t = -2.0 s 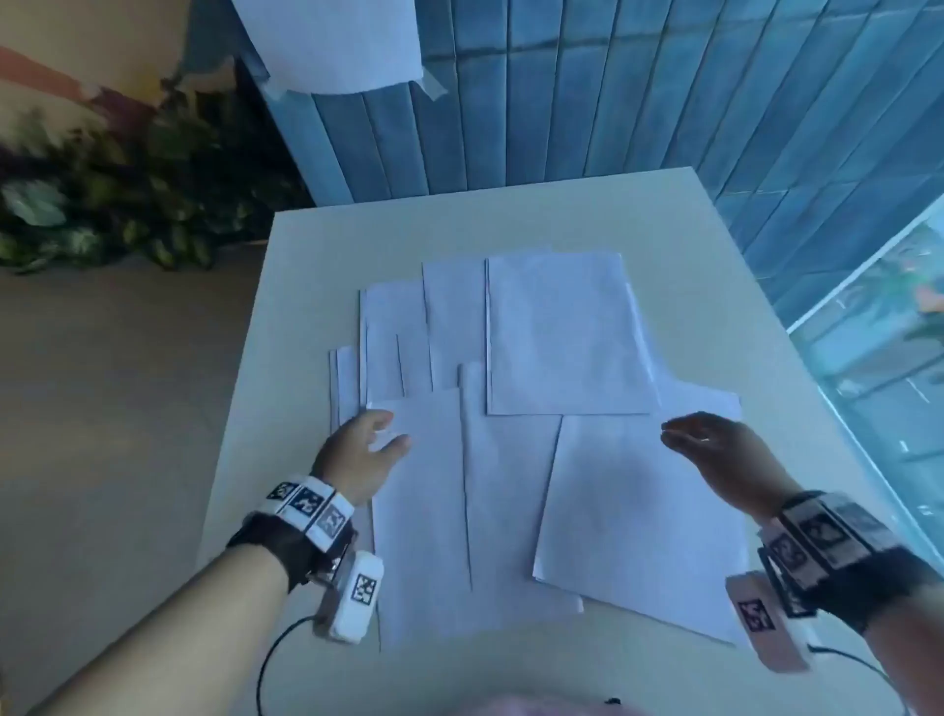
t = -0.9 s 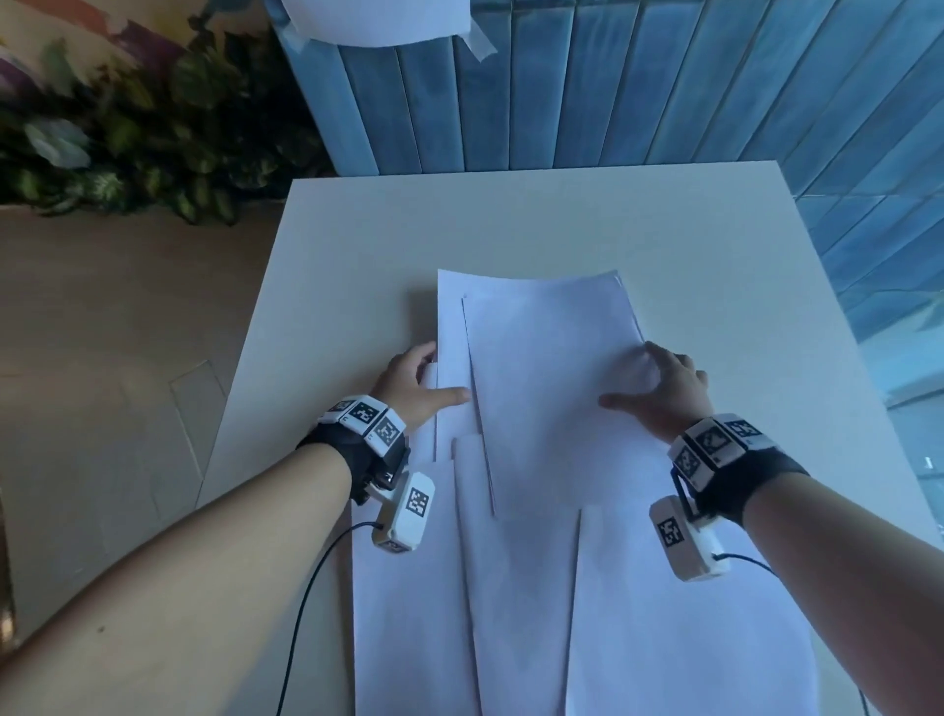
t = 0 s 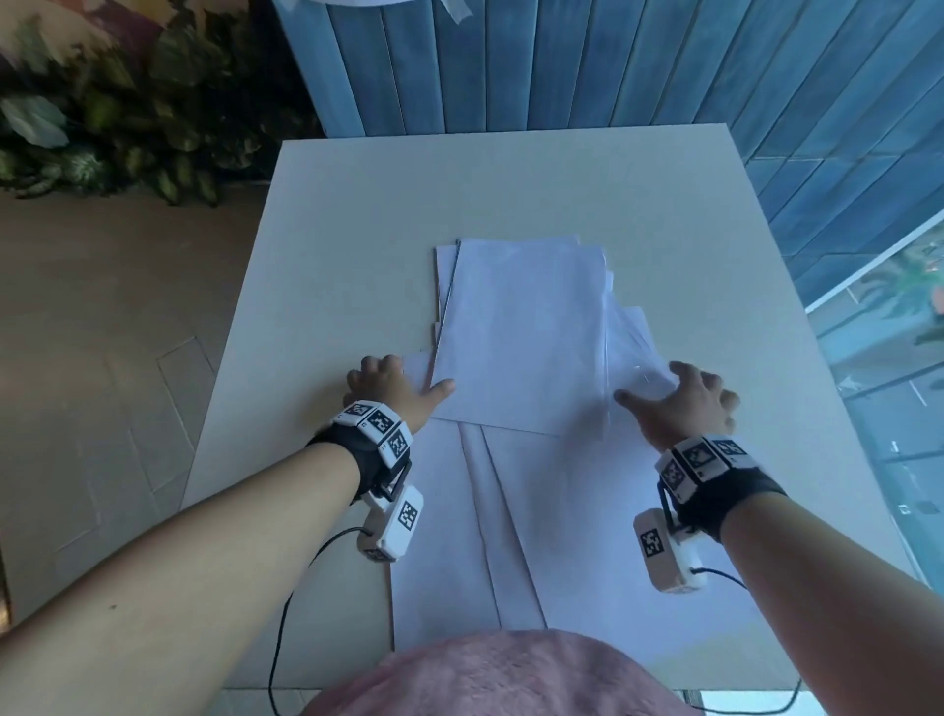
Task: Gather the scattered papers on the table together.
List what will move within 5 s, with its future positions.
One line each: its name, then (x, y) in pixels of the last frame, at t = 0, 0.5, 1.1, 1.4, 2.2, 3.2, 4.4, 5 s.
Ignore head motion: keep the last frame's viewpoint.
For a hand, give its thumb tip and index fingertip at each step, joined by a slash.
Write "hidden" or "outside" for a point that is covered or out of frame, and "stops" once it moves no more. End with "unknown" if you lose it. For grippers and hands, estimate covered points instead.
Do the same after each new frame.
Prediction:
white paper sheets: (538, 435) (537, 440) (543, 438) (547, 438) (553, 419) (542, 408) (521, 381) (522, 377)
left hand: (451, 382)/(399, 365) (477, 412)/(435, 370) (487, 430)/(429, 386) (474, 409)/(434, 371) (485, 382)/(437, 361) (471, 401)/(422, 378) (406, 345)/(408, 355) (475, 340)/(437, 314)
right hand: (619, 395)/(673, 370) (621, 420)/(676, 408) (601, 412)/(671, 404) (602, 405)/(651, 392) (613, 362)/(655, 374) (600, 389)/(643, 377) (576, 360)/(594, 353) (571, 382)/(568, 340)

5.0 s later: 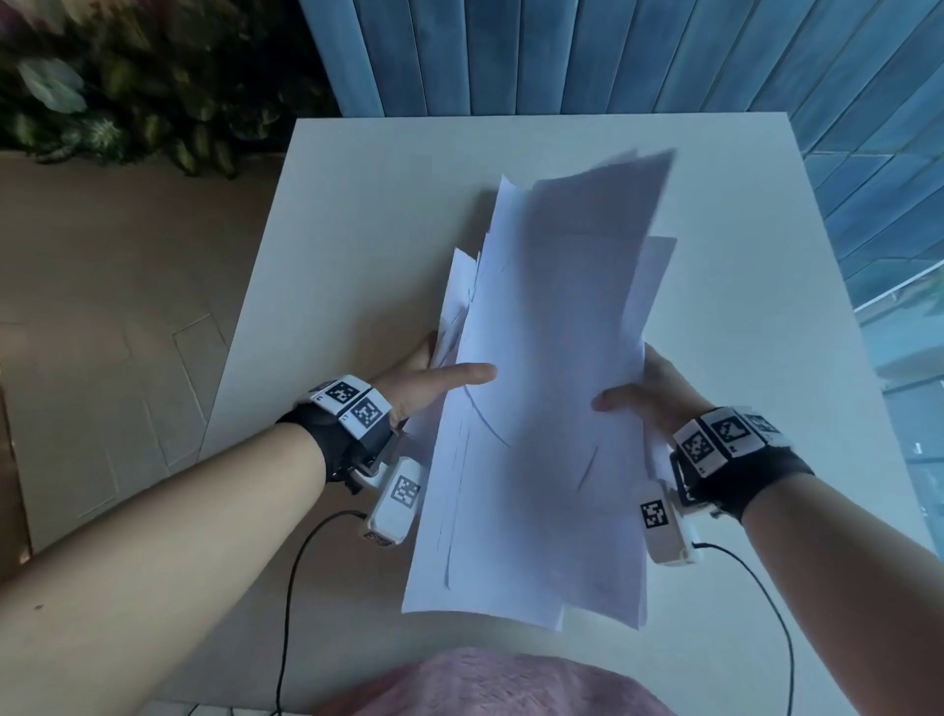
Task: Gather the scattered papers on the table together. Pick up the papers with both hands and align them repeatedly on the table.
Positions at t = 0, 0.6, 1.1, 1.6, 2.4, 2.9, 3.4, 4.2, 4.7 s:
white paper sheets: (541, 399) (542, 397) (564, 350) (600, 212) (630, 52) (608, 193) (588, 236) (591, 217) (590, 246)
left hand: (492, 362)/(452, 325) (488, 388)/(458, 369) (479, 375)/(455, 374) (477, 293)/(456, 319) (476, 236)/(461, 242) (479, 273)/(460, 243) (493, 287)/(466, 250) (489, 237)/(471, 202) (511, 269)/(489, 226)
right hand: (596, 411)/(594, 359) (588, 407)/(583, 383) (631, 397)/(625, 372) (656, 301)/(657, 305) (664, 245)/(671, 273) (649, 275)/(678, 238) (639, 290)/(667, 247) (667, 249)/(704, 208) (655, 275)/(684, 217)

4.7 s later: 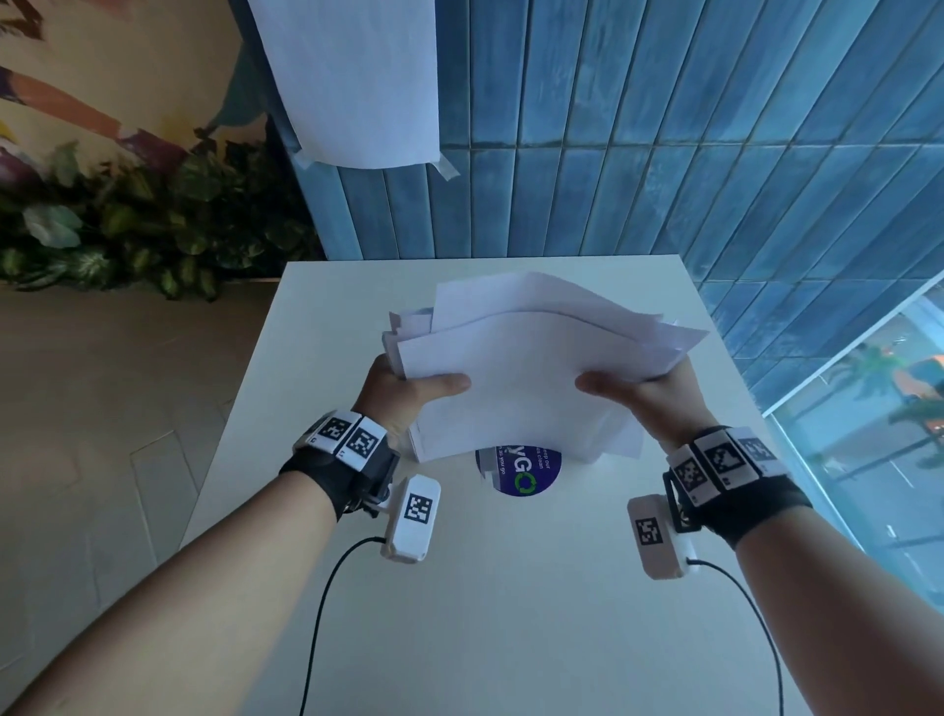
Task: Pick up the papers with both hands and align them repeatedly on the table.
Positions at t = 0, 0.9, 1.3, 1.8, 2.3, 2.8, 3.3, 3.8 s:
white paper sheets: (531, 369) (534, 363) (532, 354) (534, 366) (528, 363) (505, 388) (534, 402) (524, 383)
left hand: (472, 388)/(452, 356) (467, 355)/(442, 309) (463, 373)/(458, 357) (470, 351)/(451, 321) (453, 372)/(449, 352) (460, 337)/(466, 335) (428, 369)/(403, 368) (442, 334)/(419, 326)
right hand: (583, 389)/(596, 347) (587, 355)/(622, 308) (570, 377)/(595, 361) (587, 357)/(606, 340) (581, 377)/(605, 360) (547, 355)/(562, 337) (613, 379)/(627, 364) (595, 389)/(610, 391)

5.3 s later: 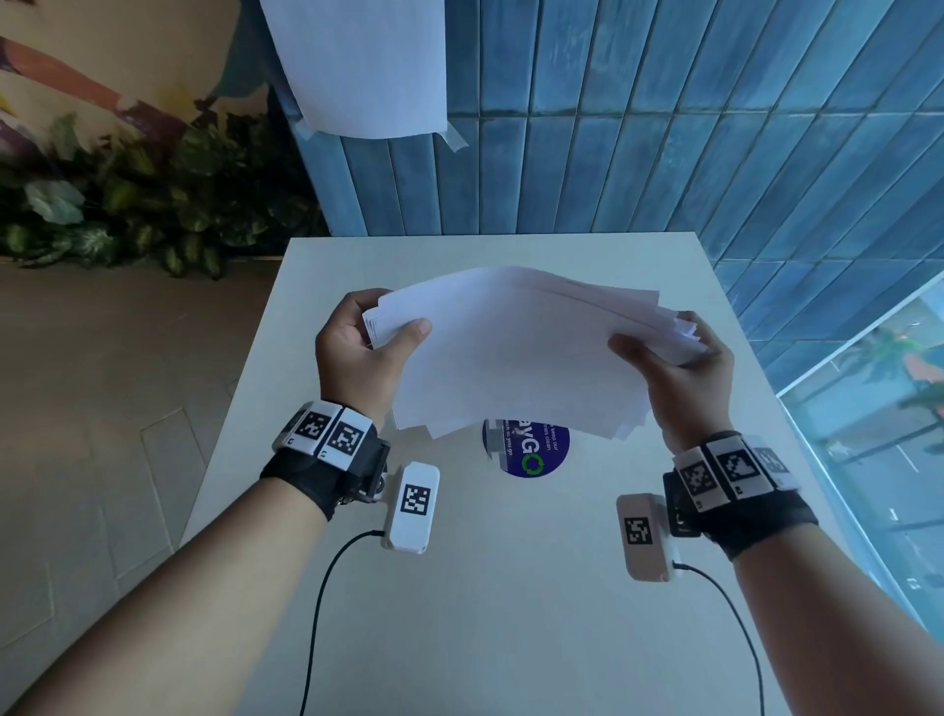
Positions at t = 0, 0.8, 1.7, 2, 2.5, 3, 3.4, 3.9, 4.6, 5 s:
white paper sheets: (524, 354) (521, 387) (518, 345) (504, 397) (508, 373) (507, 385) (503, 387) (503, 377) (483, 362) (512, 365)
left hand: (426, 322)/(399, 301) (416, 365)/(392, 340) (415, 336)/(388, 305) (430, 379)/(370, 323) (429, 365)/(399, 342) (442, 386)/(406, 354) (432, 389)/(391, 361) (408, 375)/(385, 350) (420, 296)/(421, 281) (444, 309)/(445, 293)
right hand: (615, 342)/(643, 331) (602, 391)/(624, 365) (602, 348)/(614, 337) (587, 387)/(628, 338) (587, 370)/(602, 351) (576, 391)/(600, 360) (574, 392)/(613, 350) (586, 372)/(601, 355) (572, 331)/(649, 276) (554, 318)/(550, 308)

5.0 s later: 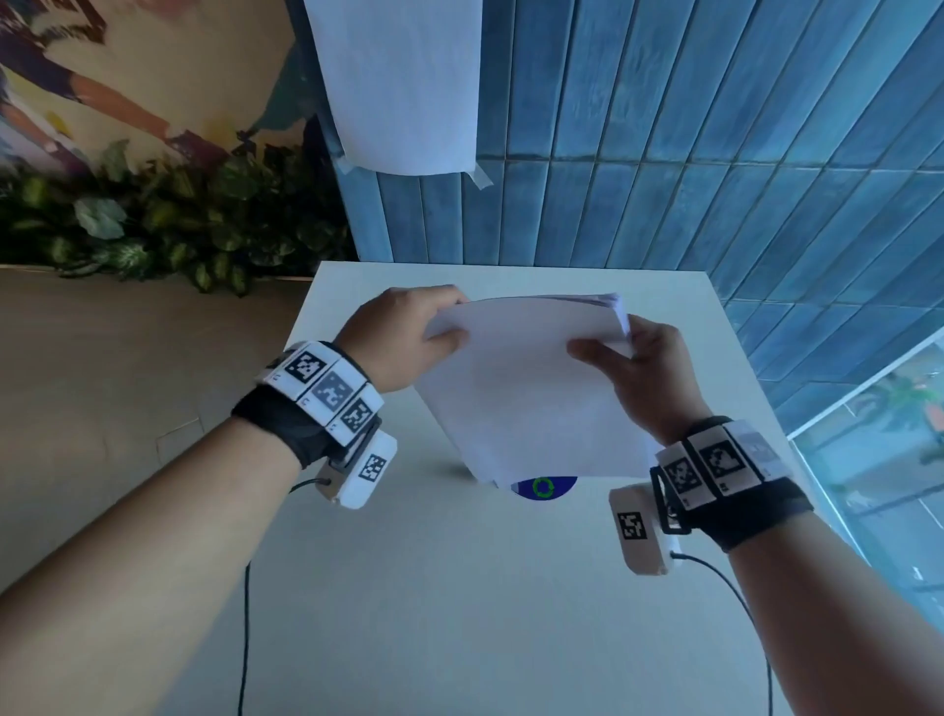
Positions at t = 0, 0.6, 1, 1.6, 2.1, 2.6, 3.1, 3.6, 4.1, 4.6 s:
white paper sheets: (531, 387) (531, 362) (530, 391) (525, 396) (525, 391) (527, 388) (524, 385) (525, 388) stops
left hand: (471, 333)/(472, 318) (439, 309)/(437, 306) (471, 363)/(439, 314) (464, 356)/(413, 292) (462, 373)/(449, 353) (467, 361)/(449, 335) (460, 378)/(446, 346) (460, 364)/(443, 337) (465, 398)/(440, 360) (460, 405)/(444, 374)
right hand: (572, 346)/(569, 336) (597, 350)/(599, 343) (578, 394)/(592, 378) (578, 382)/(593, 367) (574, 394)/(584, 388) (578, 378)/(602, 359) (583, 382)/(594, 357) (577, 369)/(594, 353) (573, 386)/(602, 355) (564, 410)/(584, 379)

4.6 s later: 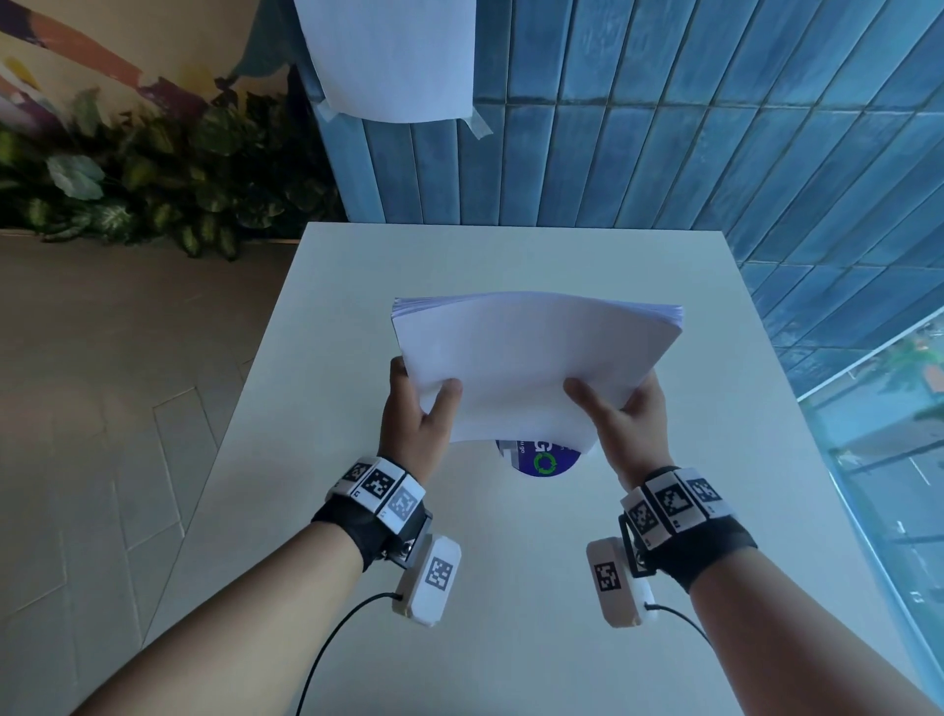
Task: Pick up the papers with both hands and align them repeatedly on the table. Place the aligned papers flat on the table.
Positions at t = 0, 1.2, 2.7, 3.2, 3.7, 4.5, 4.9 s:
white paper sheets: (527, 368) (526, 389) (525, 451) stops
left hand: (456, 382)/(438, 348) (442, 396)/(427, 410) (459, 438)/(444, 430) (458, 391)/(440, 393) (447, 370)/(447, 371) (457, 454)/(442, 435) (454, 480)/(452, 463)
right hand: (569, 386)/(591, 352) (587, 406)/(606, 407) (567, 449)/(603, 435) (588, 394)/(607, 393) (589, 375)/(590, 371) (591, 458)/(608, 444) (593, 473)/(603, 451)

